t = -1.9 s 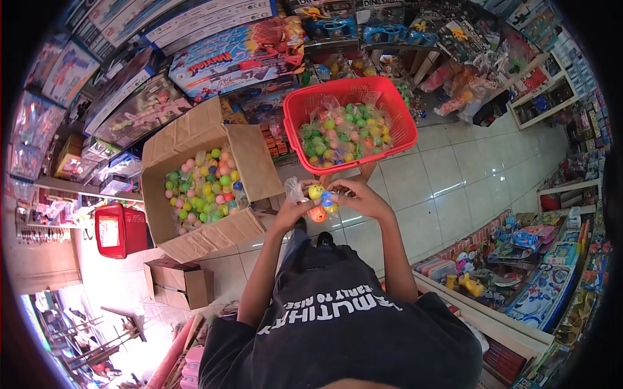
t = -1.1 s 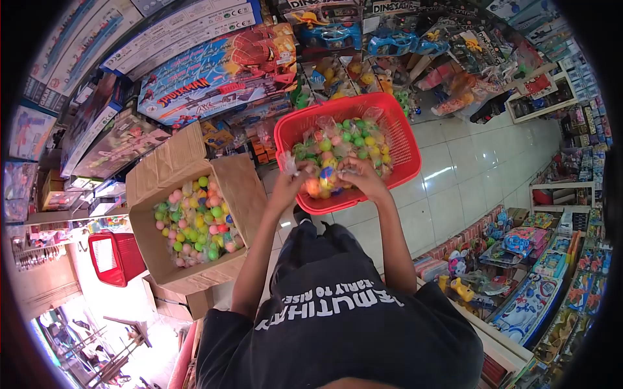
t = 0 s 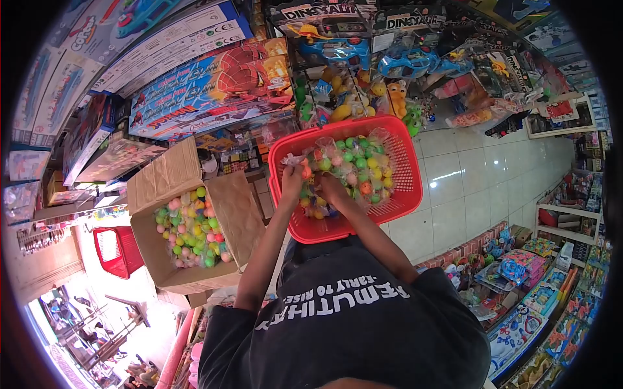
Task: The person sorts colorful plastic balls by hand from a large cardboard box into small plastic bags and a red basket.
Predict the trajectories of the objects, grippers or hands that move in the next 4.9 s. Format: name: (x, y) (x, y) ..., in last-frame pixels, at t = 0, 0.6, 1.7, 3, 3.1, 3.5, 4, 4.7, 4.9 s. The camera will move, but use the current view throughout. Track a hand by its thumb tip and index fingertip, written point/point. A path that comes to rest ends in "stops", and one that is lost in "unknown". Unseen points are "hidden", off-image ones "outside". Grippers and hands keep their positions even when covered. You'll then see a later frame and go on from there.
left hand: (301, 165)/(306, 162) (314, 164)/(307, 154) (312, 183)/(308, 182) (311, 212)/(313, 205) (307, 232)/(313, 224) (302, 262)/(305, 258) (285, 282)/(285, 280) (230, 295)/(234, 291) (200, 301)/(208, 299)
right hand: (316, 190)/(317, 183) (316, 188)/(317, 182) (318, 189)/(318, 180) (330, 216)/(328, 212) (333, 227)/(329, 226) (332, 255)/(332, 255) (341, 266)/(343, 265) (268, 280)/(270, 276) (242, 295)/(244, 290)

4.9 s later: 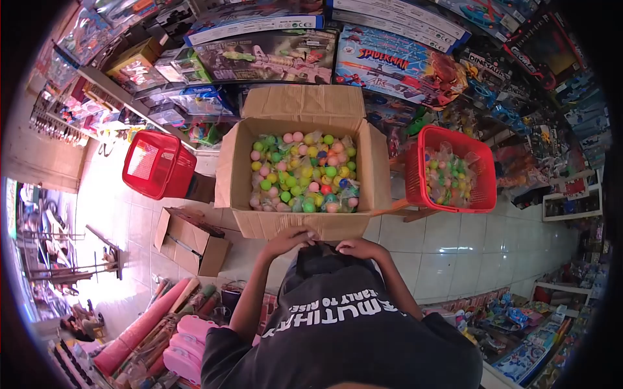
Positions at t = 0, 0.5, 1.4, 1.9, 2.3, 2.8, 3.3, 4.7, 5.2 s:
clear bag of orange balls: hidden (323, 150) (323, 150) (323, 150) (317, 156) (317, 164) (321, 173) (445, 172) (443, 163)
clear bag of blue and yellow balls: hidden hidden hidden hidden hidden (341, 181) (338, 180) (451, 179) (419, 193)
left hand: (311, 234)/(316, 237) (317, 162)/(313, 147) (299, 167)/(291, 155) (298, 160)/(292, 148) (315, 158)/(319, 158) (316, 162)/(314, 164) (318, 168)/(315, 170) (437, 166)/(439, 166) (434, 166)/(435, 158)
right hand: (340, 252)/(338, 249) (328, 165)/(330, 157) (326, 162)/(329, 152) (327, 162)/(332, 158) (322, 158)/(325, 159) (342, 185)/(348, 178) (340, 186)/(345, 181) (455, 179)/(459, 178) (421, 193)/(423, 188)

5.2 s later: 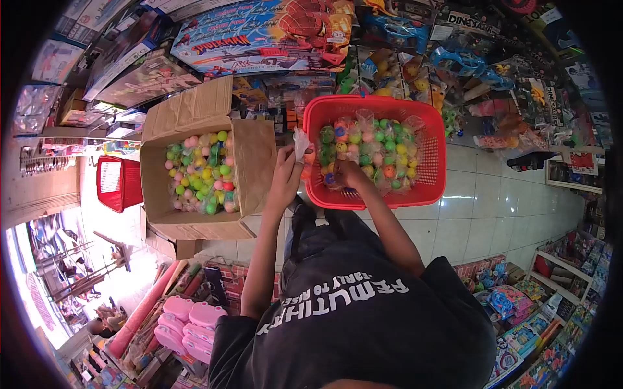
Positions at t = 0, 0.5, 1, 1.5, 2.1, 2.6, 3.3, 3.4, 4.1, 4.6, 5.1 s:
clear bag of orange balls: (308, 160) (329, 153) (334, 156) hidden hidden (330, 153) (330, 153) (330, 153) hidden hidden hidden
left hand: (302, 163)/(306, 150) (328, 155)/(331, 145) (328, 154)/(327, 149) (336, 156)/(333, 149) (338, 152)/(334, 149) (327, 191)/(333, 185) (274, 245)/(275, 244) (263, 249)/(265, 245) (185, 248)/(188, 241) (174, 180)/(173, 171) (181, 167)/(182, 158)
right hand: (334, 178)/(337, 171) (336, 188)/(339, 181) (340, 189)/(339, 186) (338, 189)/(339, 184) (333, 186)/(331, 178) (351, 189)/(353, 178) (319, 229)/(324, 226) (308, 231)/(313, 228) (191, 247)/(193, 244) (203, 168)/(206, 155) (198, 165)/(202, 160)

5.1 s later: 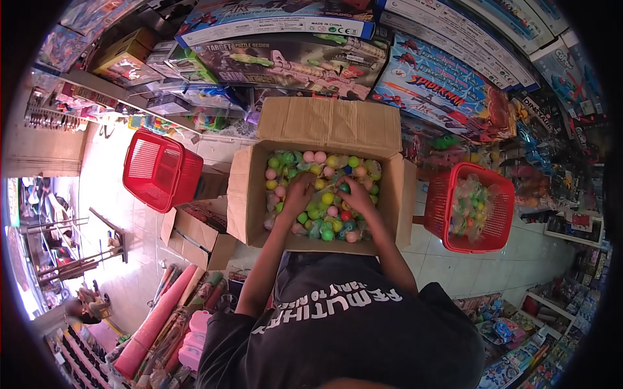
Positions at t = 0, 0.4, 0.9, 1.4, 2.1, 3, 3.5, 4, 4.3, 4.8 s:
clear bag of green and blue balls: (342, 188) (324, 191) (292, 180) (291, 186) (338, 225) (431, 268) (451, 214) (446, 195) (443, 196) (449, 194)
clear bag of yellow and blue balls: hidden hidden hidden (326, 192) (370, 226) (443, 268) (466, 210) (439, 181) (435, 180) (441, 182)
left hand: (312, 186)/(315, 177) (312, 197)/(318, 174) (291, 188)/(288, 176) (288, 194)/(290, 185) (358, 241)/(358, 227) (450, 270)/(445, 265) (465, 207)/(462, 213) (459, 188)/(460, 190) (458, 189)/(458, 188) (466, 195)/(463, 190)
right hand: (338, 191)/(341, 185) (326, 178)/(324, 179) (316, 185)/(321, 174) (314, 203)/(323, 189) (376, 246)/(379, 233) (456, 282)/(456, 278) (481, 218)/(484, 213) (448, 190)/(449, 185) (443, 187)/(446, 179) (452, 192)/(454, 181)

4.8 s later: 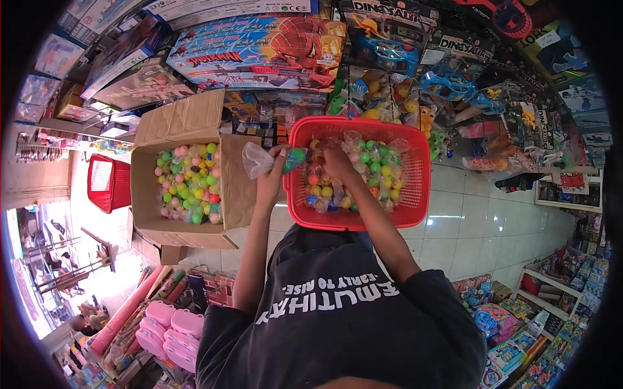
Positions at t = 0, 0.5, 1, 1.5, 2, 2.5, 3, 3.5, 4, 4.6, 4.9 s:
clear bag of green and blue balls: (291, 159) (312, 168) (307, 177) (305, 180) (307, 180) (306, 178) (306, 178) hidden hidden hidden hidden
left hand: (282, 152)/(288, 148) (313, 169)/(312, 162) (303, 163)/(302, 156) (298, 159)/(298, 152) (296, 162)/(295, 157) (292, 232)/(292, 228) (299, 267)/(298, 266) (275, 276)/(275, 276) (231, 279)/(233, 275) (150, 230)/(149, 224) (172, 204)/(171, 193)
right hand: (321, 157)/(320, 144) (321, 166)/(318, 154) (312, 185)/(309, 171) (306, 179)/(305, 167) (313, 190)/(308, 173) (346, 230)/(341, 228) (337, 250)/(339, 249) (332, 249)/(334, 248) (247, 268)/(249, 263) (175, 216)/(178, 211) (186, 199)/(184, 190)

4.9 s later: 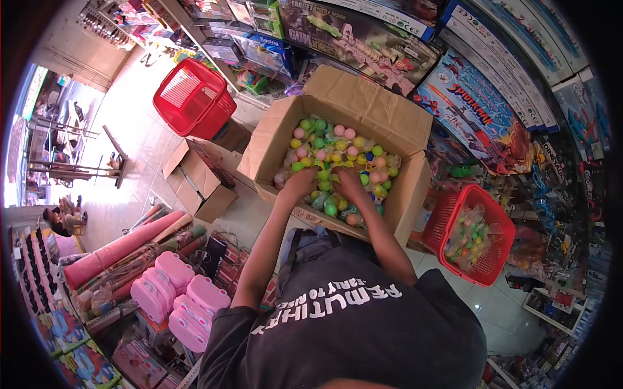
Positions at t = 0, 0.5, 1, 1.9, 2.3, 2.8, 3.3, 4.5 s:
clear bag of lime-yellow balls: hidden (326, 181) (334, 178) (318, 156) (326, 161) (374, 208) (443, 231) (478, 223)
clear bag of lime-green balls: hidden hidden hidden (345, 167) (352, 179) (387, 220) (461, 251) (431, 232)
left hand: (318, 182)/(320, 170) (320, 188)/(326, 173) (328, 165)/(325, 166) (318, 162)/(315, 153) (318, 161)/(316, 154) (370, 205)/(375, 197) (443, 225)/(442, 220) (481, 217)/(479, 211)
right hand: (333, 184)/(334, 173) (340, 182)/(336, 171) (339, 187)/(342, 172) (347, 177)/(354, 169) (359, 183)/(363, 176) (397, 221)/(399, 217) (468, 253)/(468, 249) (428, 243)/(431, 230)

